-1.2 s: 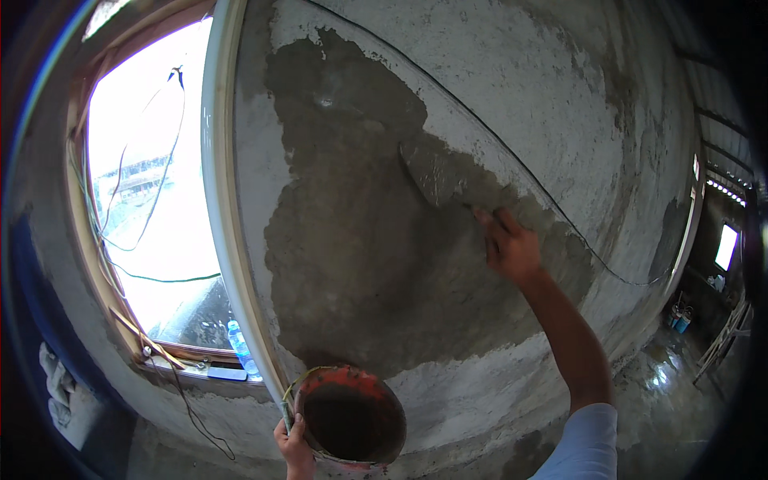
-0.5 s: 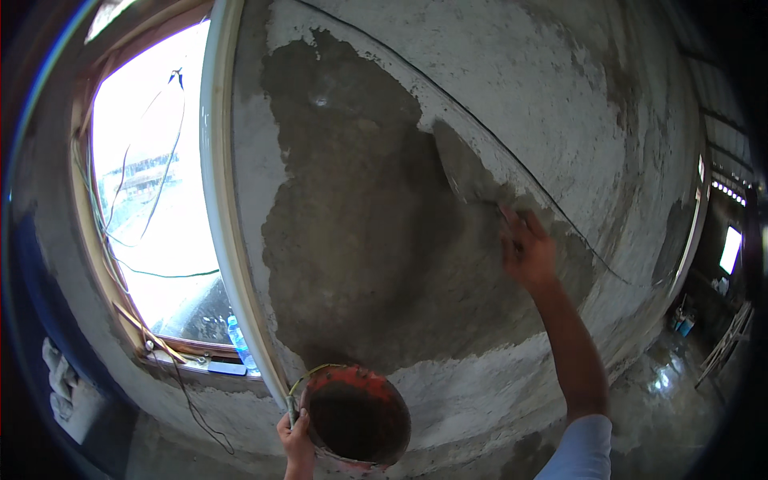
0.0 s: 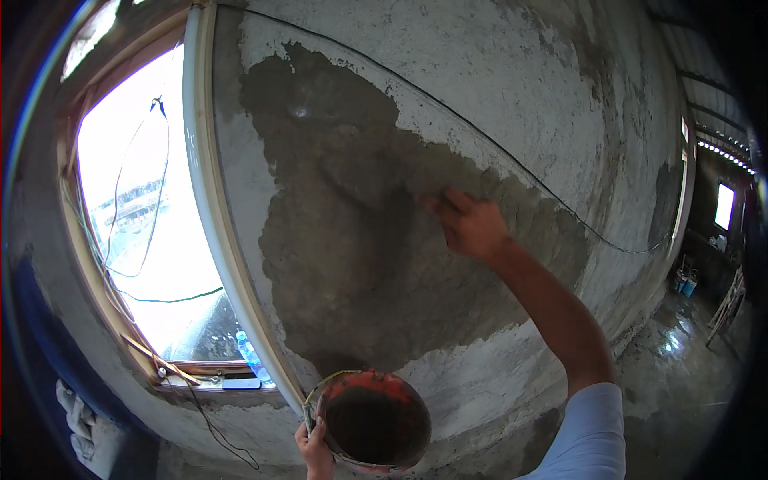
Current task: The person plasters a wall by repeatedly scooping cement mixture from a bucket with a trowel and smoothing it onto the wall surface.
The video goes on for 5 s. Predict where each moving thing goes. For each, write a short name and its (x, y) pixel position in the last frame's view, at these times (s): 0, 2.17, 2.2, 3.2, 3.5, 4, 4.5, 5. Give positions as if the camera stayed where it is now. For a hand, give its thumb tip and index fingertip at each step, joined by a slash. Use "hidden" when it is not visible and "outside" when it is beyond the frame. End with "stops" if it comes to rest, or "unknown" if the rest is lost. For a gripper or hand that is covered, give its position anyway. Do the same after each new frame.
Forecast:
orange plastic bucket: (373, 421) (405, 415) (404, 417) (364, 410) (361, 410) (363, 420) (357, 431) (362, 430)
pointed metal trowel: (379, 180) (439, 417) (437, 416) (385, 414) (437, 313) (391, 137) (361, 158) (416, 130)
left hand: (320, 421)/(324, 425) (366, 425)/(370, 428) (362, 425)/(366, 425) (314, 424)/(317, 432) (305, 426)/(309, 431) (312, 429)/(317, 443) (309, 438)/(314, 450) (315, 441)/(321, 452)
right hand: (451, 214)/(424, 191) (459, 425)/(444, 419) (455, 422)/(440, 416) (439, 415)/(427, 414) (471, 330)/(448, 336) (452, 186)/(447, 155) (437, 197)/(410, 172) (467, 185)/(463, 154)

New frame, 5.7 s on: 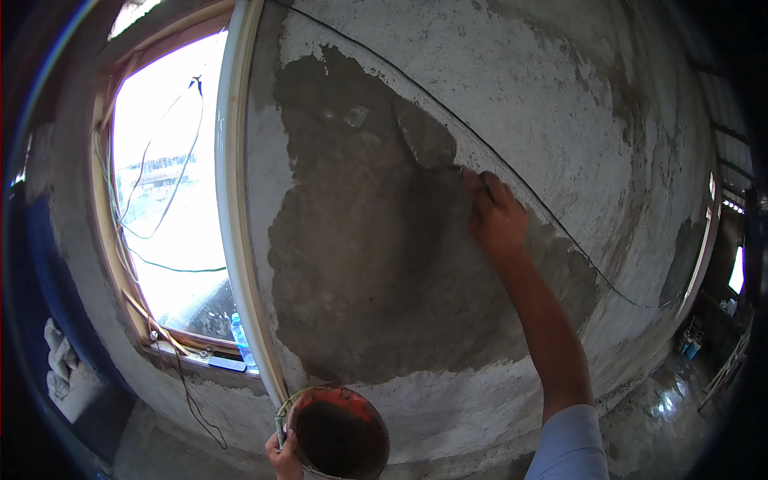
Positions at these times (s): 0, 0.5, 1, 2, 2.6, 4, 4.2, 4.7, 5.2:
pointed metal trowel: (433, 146) (404, 127) (393, 118) (432, 146) (439, 146) (448, 150) (446, 152) stops
left hand: (290, 432)/(291, 445) (296, 430)/(298, 440) (299, 431)/(302, 440) (303, 431)/(305, 441) (303, 434)/(307, 439) (300, 435)/(300, 448) stops
right hand: (486, 206)/(470, 178) (463, 177)/(443, 147) (451, 170)/(428, 139) (492, 195)/(473, 170) (497, 200)/(478, 173) (502, 208)/(487, 180) (498, 208)/(481, 180) (489, 207)/(474, 179) (490, 212)/(475, 184)

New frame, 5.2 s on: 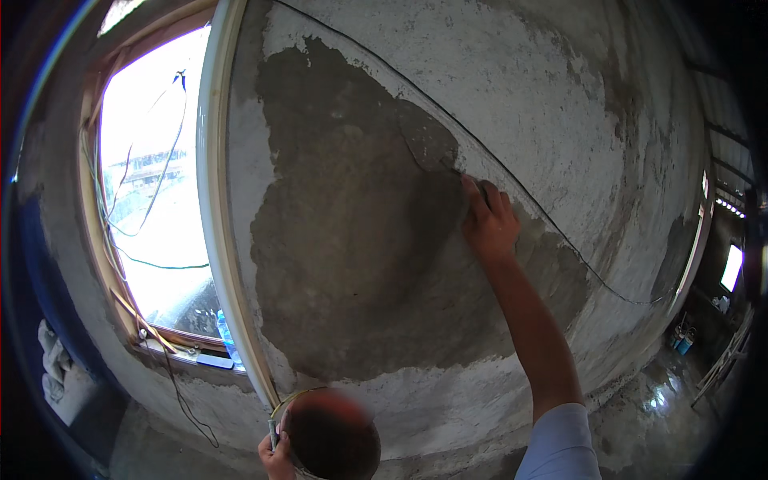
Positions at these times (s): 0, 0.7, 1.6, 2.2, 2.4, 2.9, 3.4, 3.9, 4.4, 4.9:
pointed metal trowel: (433, 149) (417, 201) (383, 357) (336, 454) (338, 455) (350, 432) (446, 204) (437, 156) (442, 145) (446, 164)
left hand: (283, 434)/(285, 447) (285, 436)/(287, 447) (279, 435)/(283, 438) (277, 437)/(273, 454) (286, 435)/(278, 451) (280, 424)/(281, 435) (282, 428)/(283, 442) (286, 428)/(287, 443) (289, 430)/(291, 441) (299, 429)/(299, 442)
right hand: (480, 208)/(465, 179) (476, 246)/(456, 223) (437, 373)/(425, 348) (371, 450)/(364, 444) (371, 448)/(367, 445) (406, 439)/(393, 450) (476, 272)/(463, 260) (478, 216)/(476, 184) (488, 212)/(481, 180) (497, 223)/(487, 194)

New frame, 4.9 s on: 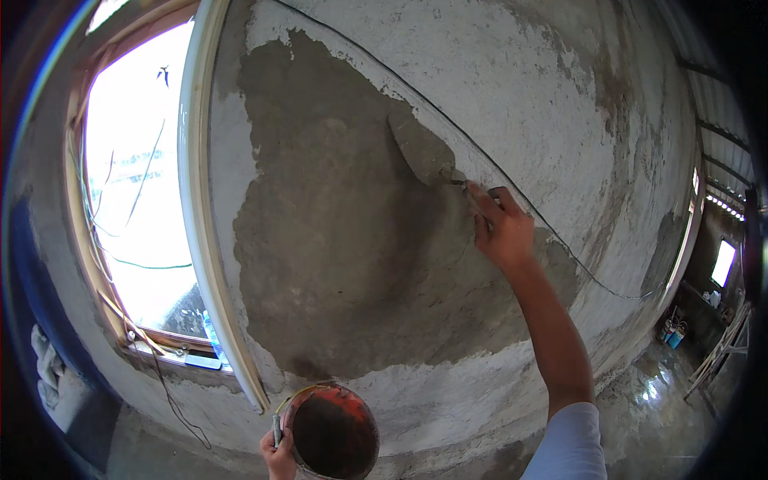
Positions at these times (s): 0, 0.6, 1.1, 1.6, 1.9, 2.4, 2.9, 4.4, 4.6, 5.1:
orange plastic bucket: (331, 431) (327, 434) (329, 433) (328, 436) (325, 439) (316, 444) (300, 452) (342, 433) (349, 425) (347, 421)
pointed metal trowel: (430, 158) (416, 150) (402, 129) (391, 126) (400, 170) (387, 275) (328, 472) (344, 459) (345, 440) (468, 324)
left hand: (287, 431)/(289, 443) (285, 435)/(288, 445) (285, 433)/(289, 442) (287, 437)/(291, 443) (281, 441)/(287, 442) (271, 442)/(273, 453) (258, 446)/(263, 448) (309, 432)/(299, 442) (308, 426)/(306, 436) (297, 419)/(302, 425)
right hand: (483, 218)/(472, 188) (466, 216)/(453, 187) (456, 187)/(441, 157) (450, 182)/(430, 154) (460, 215)/(442, 188) (445, 321)/(432, 300) outside (369, 466)/(367, 466) (395, 454)/(380, 457) (479, 359)/(457, 352)

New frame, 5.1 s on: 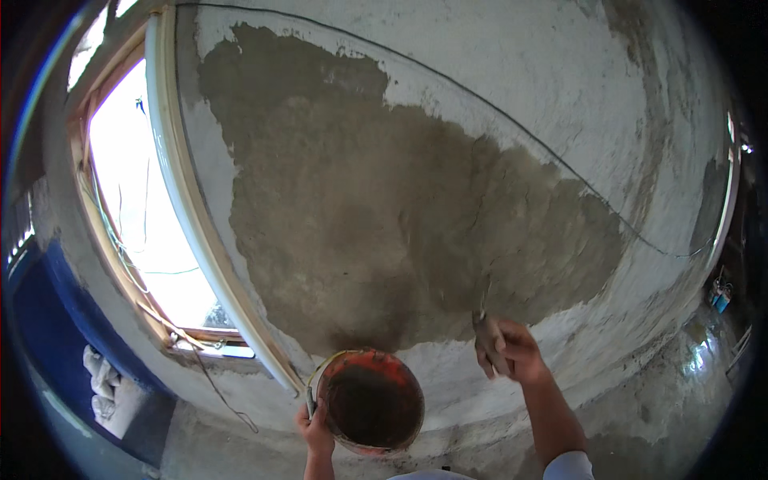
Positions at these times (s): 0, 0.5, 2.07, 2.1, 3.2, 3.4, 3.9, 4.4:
orange plastic bucket: (368, 402) (368, 408) (363, 414) (363, 414) (341, 420) (343, 425) (361, 426) (365, 406)
pointed metal trowel: (485, 299) (420, 120) (436, 163) (437, 155) (368, 435) (356, 413) (376, 449) (401, 402)
left hand: (318, 402)/(323, 407) (322, 403)/(324, 411) (320, 412)/(321, 424) (322, 411)/(323, 420) (295, 424)/(298, 433) (302, 421)/(304, 431) (324, 415)/(326, 424) (313, 407)/(317, 414)
right hand: (496, 341)/(474, 331) (476, 189)/(465, 150) (498, 236)/(488, 196) (496, 226)/(487, 186) (411, 451)/(405, 434) (384, 436)/(372, 422) (387, 442)/(388, 440) (455, 416)/(440, 421)

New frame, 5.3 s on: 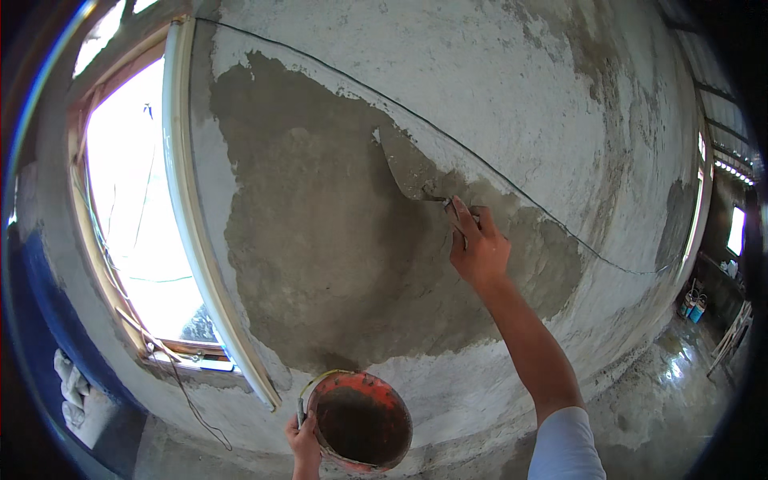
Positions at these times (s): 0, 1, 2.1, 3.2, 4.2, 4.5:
orange plastic bucket: (359, 421) (349, 426) (353, 429) (352, 426) (334, 430) (334, 434)
pointed metal trowel: (413, 173) (443, 186) (438, 185) (412, 184) (427, 193) (420, 184)
left hand: (310, 413)/(312, 420) (304, 419)/(305, 428) (312, 423)/(314, 427) (314, 421)/(316, 430) (288, 429)/(289, 427) (289, 428)/(290, 428)
right hand: (461, 231)/(457, 200) (479, 248)/(474, 214) (479, 244)/(472, 211) (458, 245)/(447, 213) (460, 253)/(453, 226) (457, 249)/(449, 219)

